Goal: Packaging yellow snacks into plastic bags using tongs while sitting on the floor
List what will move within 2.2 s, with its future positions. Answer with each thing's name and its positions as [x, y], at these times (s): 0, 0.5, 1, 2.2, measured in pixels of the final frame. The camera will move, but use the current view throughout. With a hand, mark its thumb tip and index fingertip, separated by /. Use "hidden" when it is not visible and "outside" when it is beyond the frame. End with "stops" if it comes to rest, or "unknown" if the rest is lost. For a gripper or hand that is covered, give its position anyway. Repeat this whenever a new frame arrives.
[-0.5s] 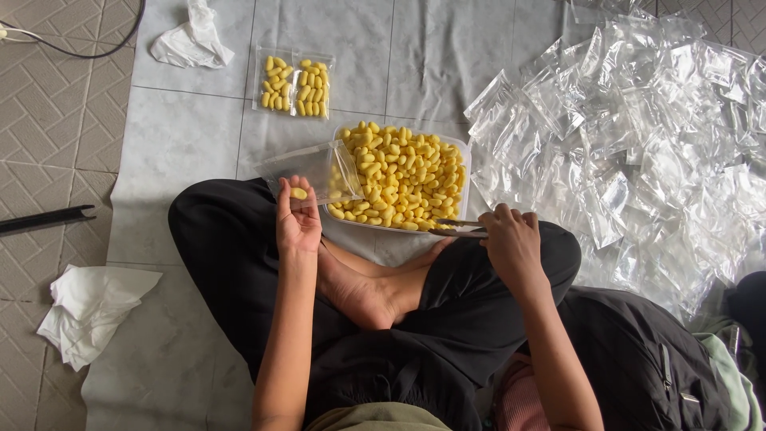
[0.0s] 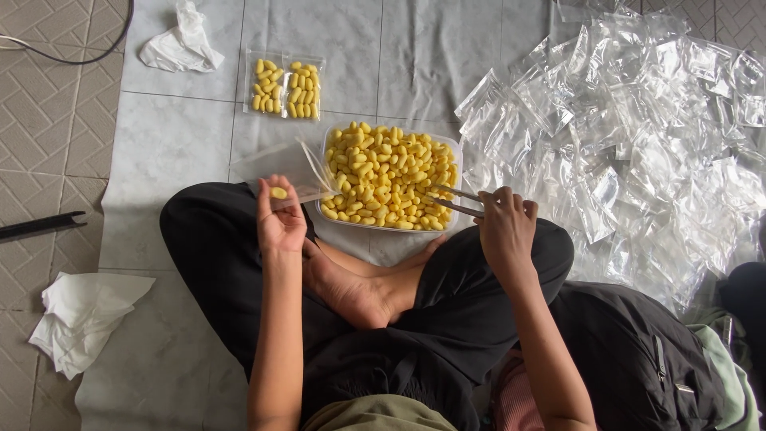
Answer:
clear plastic bag with one yellow snack: [287, 174] [98, 225] [232, 188] [361, 168]
metal tongs: [464, 202] [444, 214] [453, 217] [466, 195]
left hand: [262, 182]/[267, 179] [77, 254]/[81, 244] [190, 199]/[197, 191] [331, 177]/[335, 174]
right hand: [476, 221]/[481, 197] [461, 216]/[456, 217] [461, 228]/[461, 212] [457, 222]/[468, 209]

